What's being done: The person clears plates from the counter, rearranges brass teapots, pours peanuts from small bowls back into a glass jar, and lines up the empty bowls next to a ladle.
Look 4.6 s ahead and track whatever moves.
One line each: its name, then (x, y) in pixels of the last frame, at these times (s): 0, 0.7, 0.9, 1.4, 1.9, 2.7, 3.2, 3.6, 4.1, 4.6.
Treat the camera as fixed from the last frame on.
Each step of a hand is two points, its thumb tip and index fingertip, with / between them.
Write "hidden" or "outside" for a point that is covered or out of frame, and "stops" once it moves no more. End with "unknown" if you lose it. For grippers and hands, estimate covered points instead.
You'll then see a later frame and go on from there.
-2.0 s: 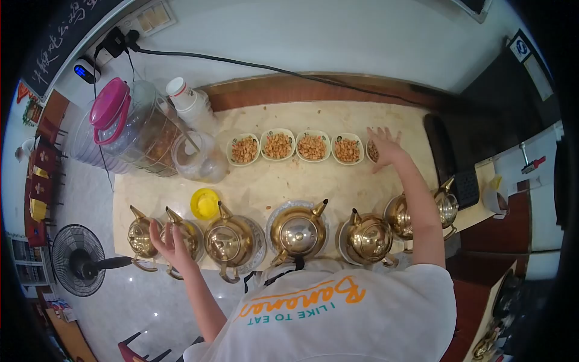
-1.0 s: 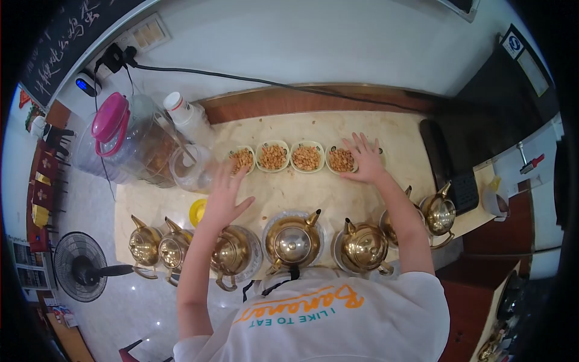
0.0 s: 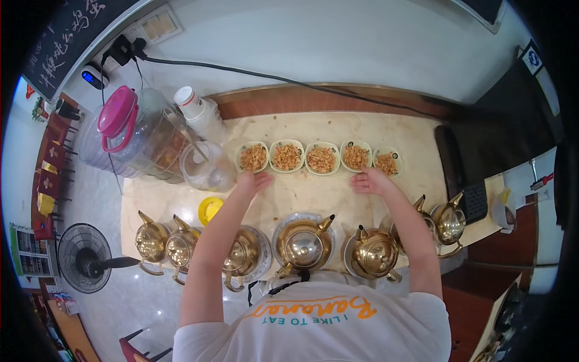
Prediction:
small bowl of peanuts: (287, 157) (287, 156) (284, 147) stops
small bowl of peanuts: (322, 159) (321, 159) (318, 149) (317, 144) stops
small bowl of peanuts: (356, 157) (350, 144) stops
small bowl of peanuts: (386, 164) (386, 164) (386, 164) (386, 164) (384, 156) (380, 147) stops
left hand: (249, 168)/(259, 168) (277, 165)/(285, 175) (275, 156)/(283, 166) (274, 154)/(278, 163) (256, 157)/(262, 163) (279, 151)/(283, 158) (276, 155)/(282, 158) (281, 155)/(287, 158) (268, 157)/(273, 157) (270, 273)/(267, 258)
right hand: (361, 166)/(354, 176) (332, 165)/(332, 179) (329, 153)/(328, 165) (368, 163)/(362, 180) (385, 167)/(377, 172) (361, 150)/(357, 160) (377, 156)/(371, 160) (375, 156)/(368, 161) (405, 164)/(404, 155) (386, 279)/(390, 275)

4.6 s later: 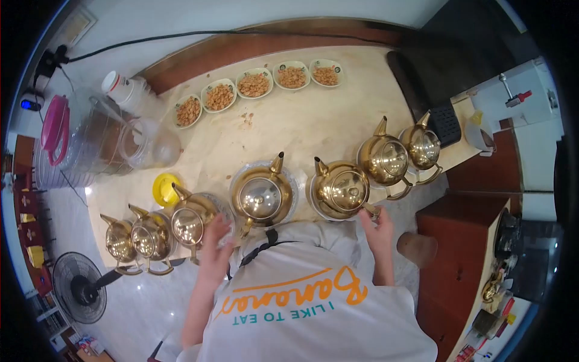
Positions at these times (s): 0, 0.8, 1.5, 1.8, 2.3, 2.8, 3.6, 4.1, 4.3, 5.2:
brass teapot: (194, 222) (194, 222) (194, 222) (194, 222) (194, 222) (194, 222) (191, 185) (200, 158) stops
brass teapot with silvery lid: (261, 195) (248, 141) (252, 118) stops
brass teapot: (342, 189) (313, 133) (311, 128) stops
brass teapot: (384, 159) (384, 159) (384, 159) (385, 160) (387, 126) (355, 105) stops
brass teapot: (421, 147) (421, 147) (421, 147) (421, 147) (421, 147) (421, 147) (421, 147) (422, 146) (425, 143) (394, 103)
left hand: (229, 236)/(222, 219) (238, 171)/(240, 178) (239, 316)/(248, 299) unknown
right hand: (363, 213)/(368, 208) (332, 146)/(330, 157) (418, 176)/(428, 170) (417, 177)/(404, 187) (429, 149)/(424, 144) (387, 113)/(380, 125) (442, 162)/(455, 158) (435, 163)/(438, 162) (438, 156)/(440, 155) (413, 112)/(413, 112)

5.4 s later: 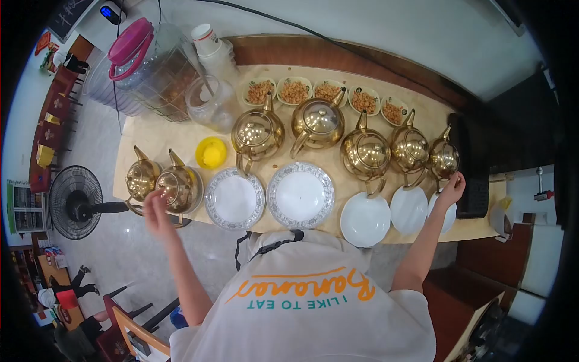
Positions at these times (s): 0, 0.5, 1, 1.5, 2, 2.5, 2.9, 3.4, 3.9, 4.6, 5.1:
brass teapot: (143, 179) (143, 179) (143, 179) (143, 179) (143, 179) (143, 179) (143, 179) (144, 178) (132, 152) (146, 135) (144, 138)
brass teapot: (178, 188) (177, 188) (167, 173) (175, 140) stops
brass teapot: (443, 158) (444, 156) (442, 142) (440, 137) stops
left hand: (156, 198)/(157, 191) (159, 214)/(169, 215) (144, 203)/(151, 198) (161, 156)/(170, 154) (171, 160)/(173, 160) (218, 172)/(202, 156) (140, 190)/(126, 195) (125, 192)/(118, 197) (120, 164)/(112, 170) (133, 145)/(128, 151) (154, 210)/(148, 207)
right hand: (456, 173)/(457, 172) (459, 168)/(460, 167) (452, 155)/(456, 156) (434, 154)/(447, 152) (434, 172)/(443, 166) (434, 177)/(446, 170) (434, 185)/(446, 179) (435, 186)/(446, 180) (438, 193)/(448, 187) (450, 220)/(458, 230) (444, 225)/(447, 232)

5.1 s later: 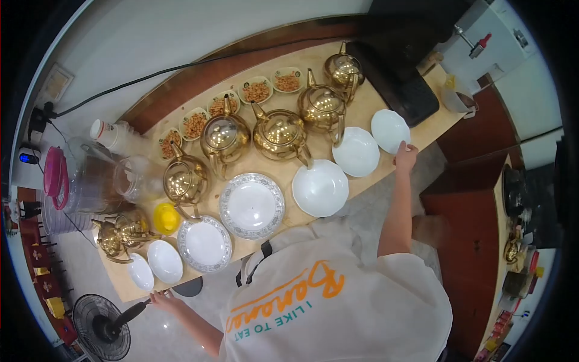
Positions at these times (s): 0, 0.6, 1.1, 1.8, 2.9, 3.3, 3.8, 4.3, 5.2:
plate with patterned rim: (204, 243) (204, 243) (204, 243) (204, 243) (204, 243) (206, 244) (215, 261) (244, 225) (247, 222)
white scalloped dish: (356, 151) (356, 151) (356, 151) (357, 151) (328, 193) (324, 190) stops
white scalloped dish: (391, 131) (395, 136) (365, 149) (357, 148) (329, 189) (325, 187) stops
left hand: (154, 292)/(150, 292) (211, 269)/(205, 267) (213, 269)/(208, 267) (214, 269)/(208, 266) (223, 270)/(232, 266) (209, 267)/(218, 265) (210, 282)/(217, 278) (233, 242)/(242, 240) (171, 273)/(184, 269)
right hand: (403, 142)/(411, 145) (402, 152)/(403, 148) (379, 164)/(380, 158) (368, 163)/(370, 158) (346, 201)/(348, 191) (341, 199)/(342, 193) (336, 196)/(340, 191) stops

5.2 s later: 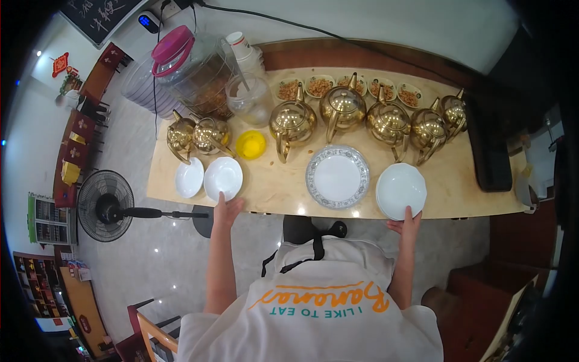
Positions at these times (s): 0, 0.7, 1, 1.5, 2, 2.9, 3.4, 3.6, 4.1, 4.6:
small white dish: (189, 177) (189, 177) (189, 177) (189, 177) (189, 177) (192, 182) (257, 193) (312, 179) (332, 172) (337, 172)
small white dish: (223, 179) (291, 190) (338, 185) (339, 180) (329, 179) hidden hidden hidden hidden hidden
plain white plate: (400, 193) (400, 193) (400, 193) (399, 197) (370, 186) (341, 176) (336, 175) hidden hidden hidden
white scalloped dish: (401, 192) (401, 194) (401, 194) (401, 197) (371, 185) (342, 175) (337, 174) hidden hidden hidden
white scalloped dish: (401, 191) (401, 193) (402, 194) (402, 197) (372, 185) (342, 175) (337, 174) (343, 174) (343, 174) hidden
left hand: (221, 192)/(234, 197) (279, 207)/(286, 218) (319, 194)/(321, 207) (325, 191)/(316, 207) (267, 187)/(274, 195) (194, 199)/(190, 195) (245, 214)/(241, 205) (289, 194)/(286, 182) (309, 180)/(306, 166) (314, 179)/(310, 160)
right hand: (409, 206)/(412, 205) (405, 208)/(412, 206) (406, 208)/(413, 204) (405, 212)/(409, 206) (384, 199)/(388, 190) (358, 182)/(361, 171) (354, 181)/(359, 169) (359, 177)/(360, 171) (370, 172)/(377, 158) (361, 158)/(363, 146)

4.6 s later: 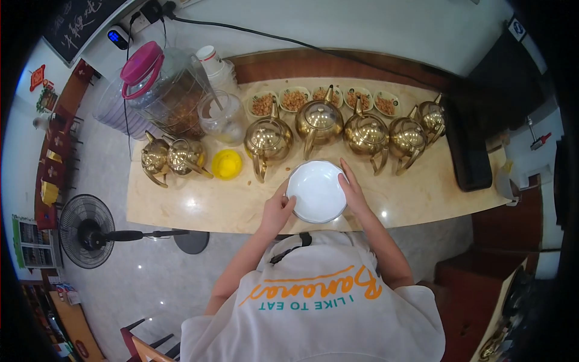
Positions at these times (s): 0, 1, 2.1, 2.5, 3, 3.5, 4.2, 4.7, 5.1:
brass teapot: (186, 156) (186, 156) (186, 159) (197, 170) (215, 203) (213, 195) stops
brass teapot: (269, 139) (269, 139) (269, 139) (269, 139) (269, 139) (269, 139) (261, 189) stops
brass teapot with silvery lid: (319, 122) (319, 122) (319, 122) (319, 122) (319, 122) (319, 122) (319, 122) (319, 122) (316, 172)
small white dish: (317, 191) (231, 216) (171, 207) (169, 205) (167, 200) stops
left hand: (294, 200)/(288, 180) (215, 217)/(204, 210) (163, 219)/(158, 220) (163, 218)/(159, 221) (164, 216)/(160, 219) (163, 212)/(160, 217) (193, 235)/(191, 233) (209, 233)/(209, 230) (218, 226)/(213, 222)
right hand: (340, 175)/(342, 161) (259, 229)/(262, 200) (195, 182)/(197, 175) (203, 201)/(209, 198) (220, 240)/(225, 235) (241, 187)/(250, 172) (258, 230)/(259, 227) (309, 140)/(308, 135) (324, 200)/(320, 194)

